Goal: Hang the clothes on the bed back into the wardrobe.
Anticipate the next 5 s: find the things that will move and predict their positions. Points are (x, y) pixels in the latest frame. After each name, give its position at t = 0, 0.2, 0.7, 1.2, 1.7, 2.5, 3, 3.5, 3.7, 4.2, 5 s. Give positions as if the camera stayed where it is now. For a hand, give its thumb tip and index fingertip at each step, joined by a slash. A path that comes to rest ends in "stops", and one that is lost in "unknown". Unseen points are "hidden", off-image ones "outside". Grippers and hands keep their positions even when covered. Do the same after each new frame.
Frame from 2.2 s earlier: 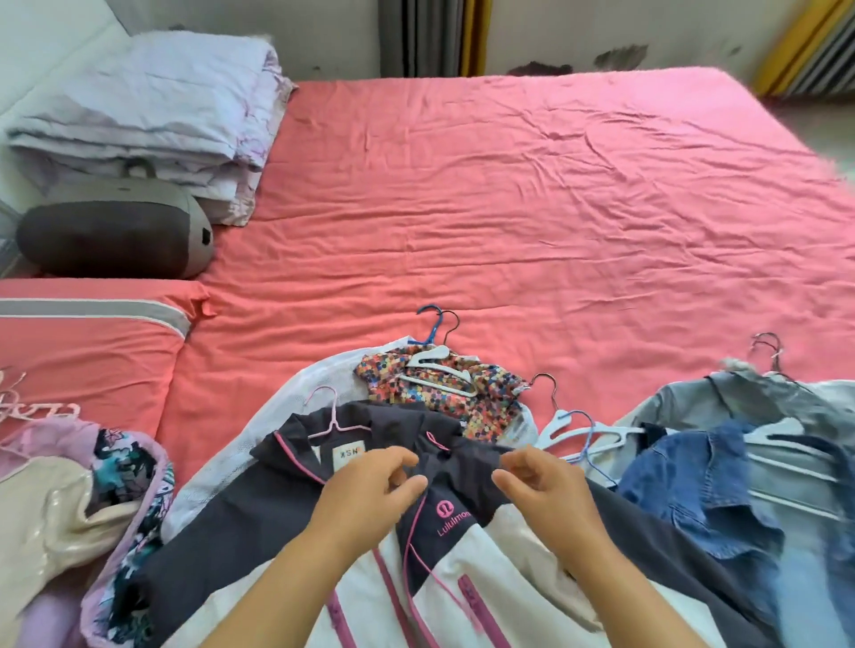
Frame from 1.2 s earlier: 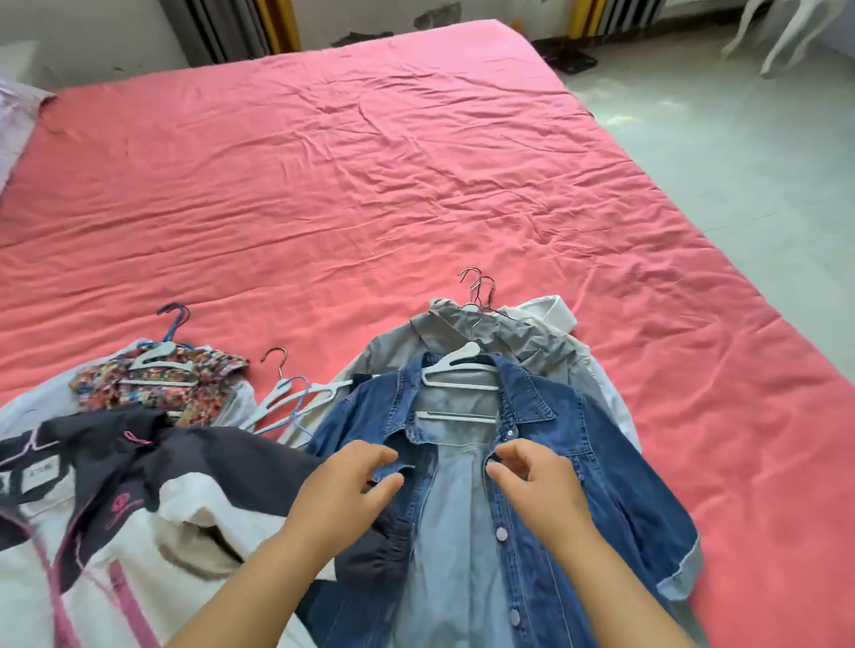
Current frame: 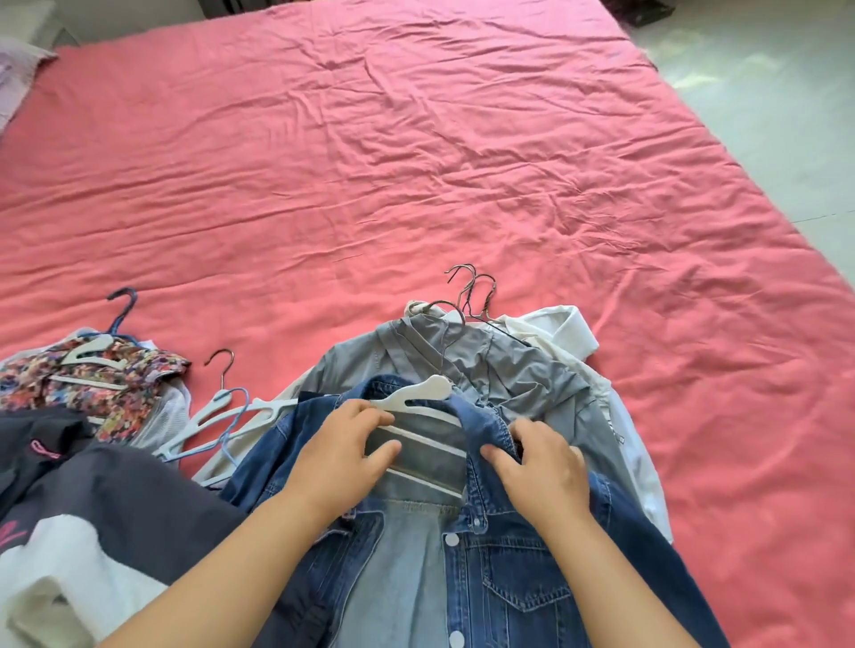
blue denim jacket on hanger: (448, 541) (438, 568) outside hidden hidden hidden hidden hidden hidden hidden hidden
left hand: (397, 436)/(398, 414) (369, 429)/(364, 383) outside unknown
right hand: (486, 435)/(516, 450) (496, 465)/(530, 488) unknown

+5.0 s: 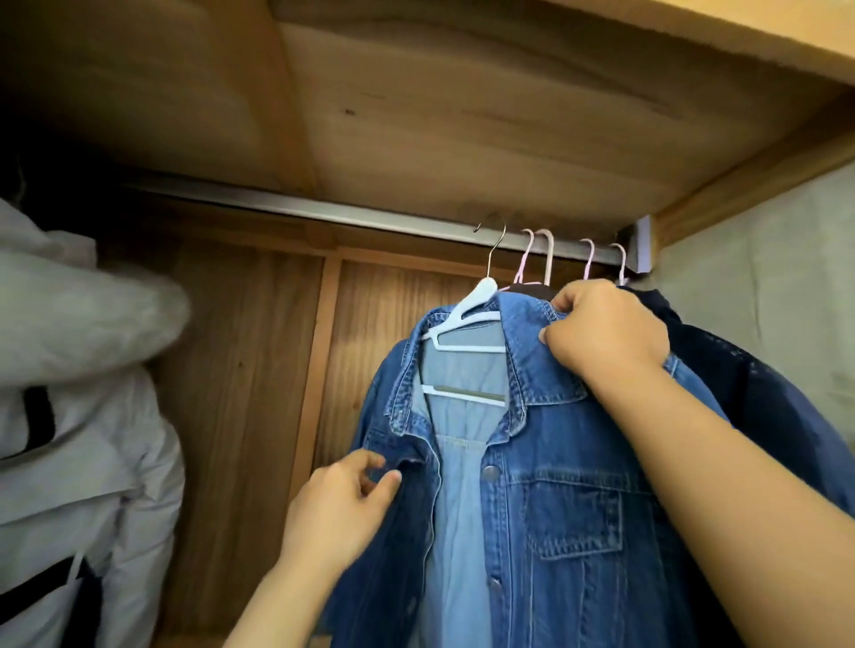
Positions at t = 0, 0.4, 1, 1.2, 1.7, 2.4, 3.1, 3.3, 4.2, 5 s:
blue denim jacket on hanger: (508, 488) (489, 423) (481, 422) (477, 419) (480, 432) (461, 469) (515, 583) (515, 583) hidden hidden
left hand: (399, 466)/(388, 458) (397, 400)/(387, 394) (391, 405)/(383, 403) (394, 413)/(386, 413) (409, 427)/(400, 425) (404, 452)/(396, 446) outside unknown
right hand: (560, 327)/(552, 314) (538, 292)/(531, 282) (529, 318)/(548, 306) (519, 322)/(542, 305) (531, 320)/(550, 309) (503, 350)/(524, 314) outside unknown

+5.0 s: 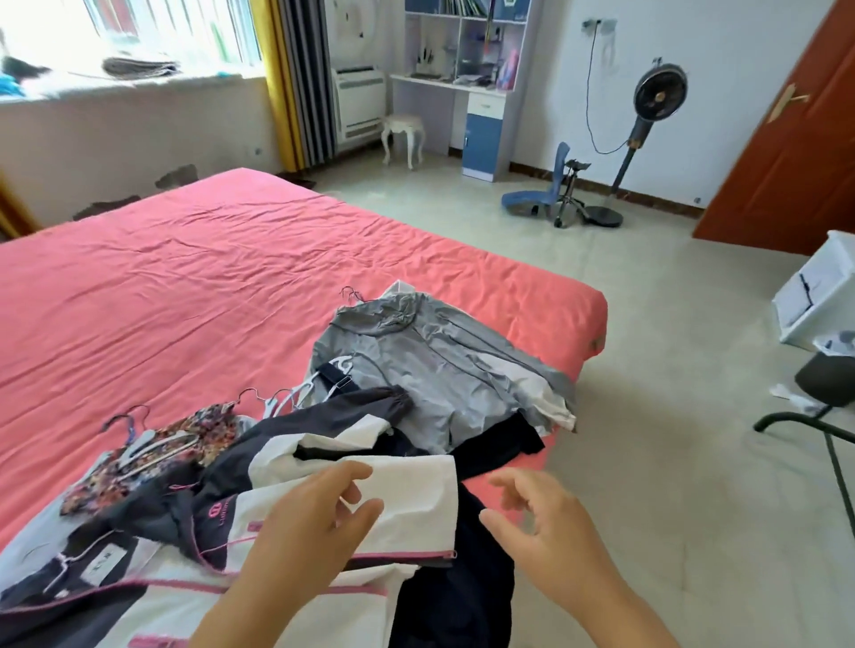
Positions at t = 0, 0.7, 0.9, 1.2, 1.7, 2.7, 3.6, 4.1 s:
grey hooded jacket on hanger: (427, 367) (427, 367) (427, 367) (427, 367) (427, 367) (399, 351) (449, 250) (522, 134)
off-white zip jacket on blue wire hanger: (528, 387) (528, 387) (528, 387) (528, 387) (528, 387) (334, 344) (500, 223) (565, 130)
left hand: (381, 504)/(379, 475) (479, 340)/(468, 333) (454, 316)/(444, 312) (419, 299)/(410, 297) (376, 303)/(366, 301) (361, 312)/(334, 299) (398, 208)/(378, 206) (463, 101)/(437, 92)
right hand: (480, 515)/(480, 485) (544, 322)/(540, 312) (506, 295)/(500, 288) (460, 285)/(457, 279) (403, 291)/(403, 289) (389, 299)/(391, 299) (442, 201)/(451, 200) (509, 104)/(516, 106)

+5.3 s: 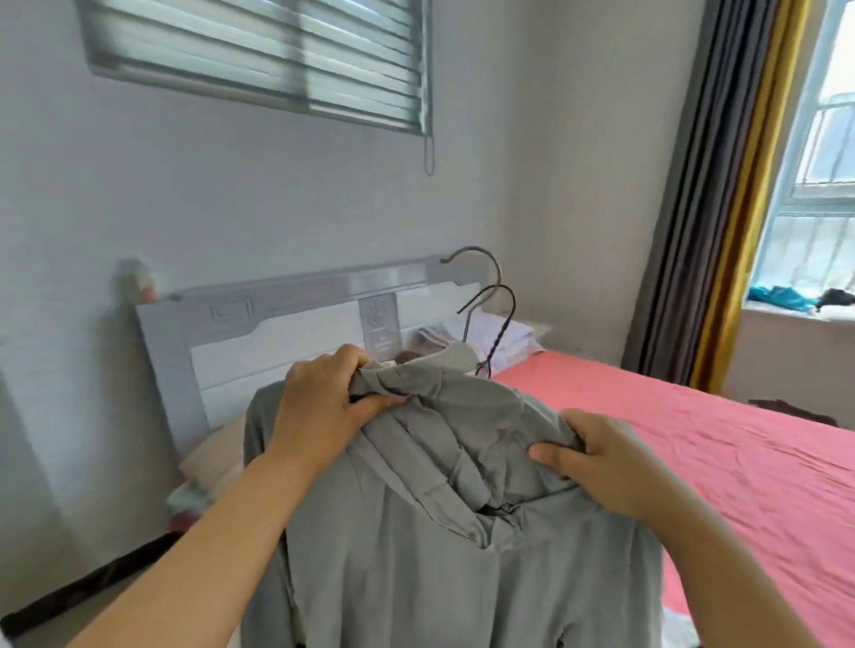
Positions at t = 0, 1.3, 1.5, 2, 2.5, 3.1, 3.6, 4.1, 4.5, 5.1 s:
grey hooded jacket on hanger: (454, 534) (124, 364) (88, 368) outside outside outside outside outside outside hidden
off-white zip jacket on blue wire hanger: hidden (217, 335) (180, 338) (57, 346) outside outside outside outside outside outside
left hand: (405, 393)/(373, 375) (93, 295)/(57, 279) (56, 289)/(19, 281) outside outside outside outside outside unknown
right hand: (528, 449)/(565, 455) (133, 316)/(158, 316) (89, 315)/(111, 314) outside outside outside outside outside outside outside

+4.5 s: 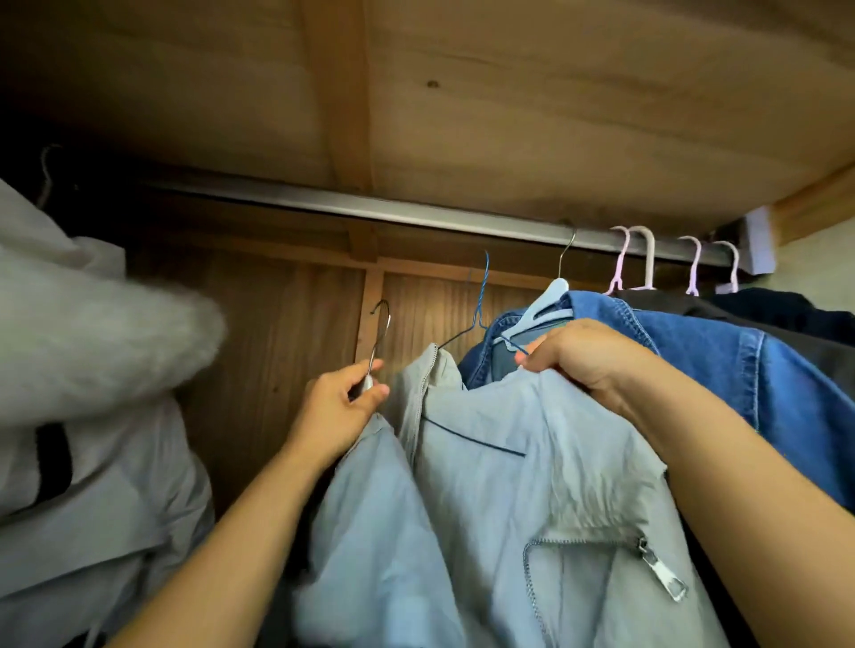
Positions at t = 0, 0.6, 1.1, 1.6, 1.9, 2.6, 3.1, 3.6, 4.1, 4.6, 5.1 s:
grey hooded jacket on hanger: (374, 561) (412, 485) (422, 476) (432, 505) (474, 509) (504, 425) (481, 440) (493, 451) (491, 452) (496, 459) (548, 637)
off-white zip jacket on blue wire hanger: (548, 508) (547, 435) (540, 424) (549, 445) (650, 491) (650, 491) (650, 491) (654, 480) (646, 473) (658, 479) outside
left hand: (383, 384)/(381, 357) (406, 373)/(400, 344) (413, 369)/(405, 339) (419, 374)/(410, 346) (443, 330)/(429, 314) (433, 287)/(424, 274) (429, 328)/(421, 315) (452, 318)/(448, 320) (454, 328)/(447, 320) (478, 331)/(466, 323) (404, 580)/(378, 528)
right hand: (513, 363)/(524, 364) (566, 311)/(574, 317) (567, 305)/(561, 308) (503, 312)/(512, 296) (450, 414)/(472, 403) (540, 293)/(517, 275) (520, 305)/(499, 295) (551, 305)/(552, 311) (579, 311)/(582, 314) (598, 289)/(614, 286) (509, 574)/(498, 513)

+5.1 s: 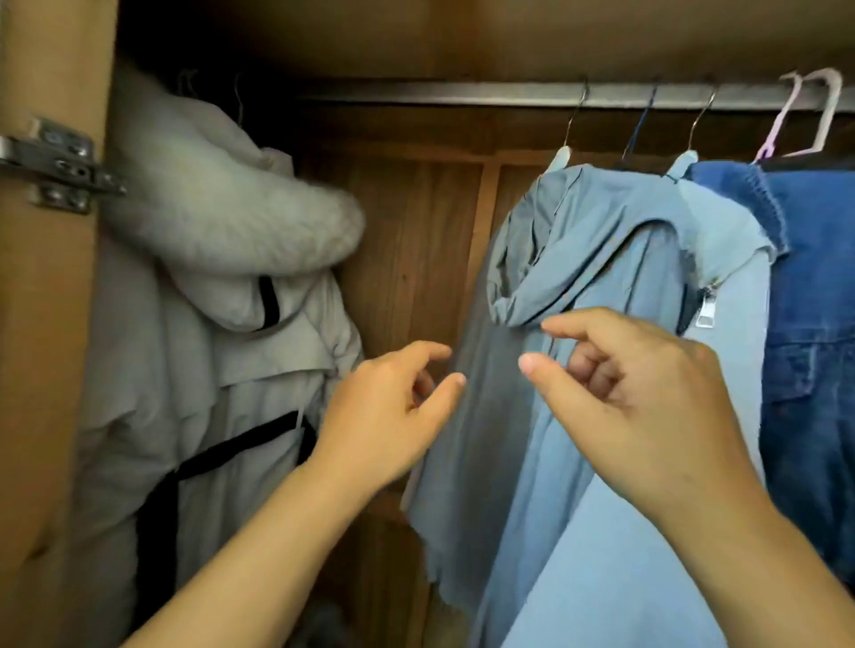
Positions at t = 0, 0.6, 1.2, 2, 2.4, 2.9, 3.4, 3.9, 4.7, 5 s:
left hand: (466, 373)/(455, 347) outside unknown
right hand: (522, 356)/(529, 328) outside unknown

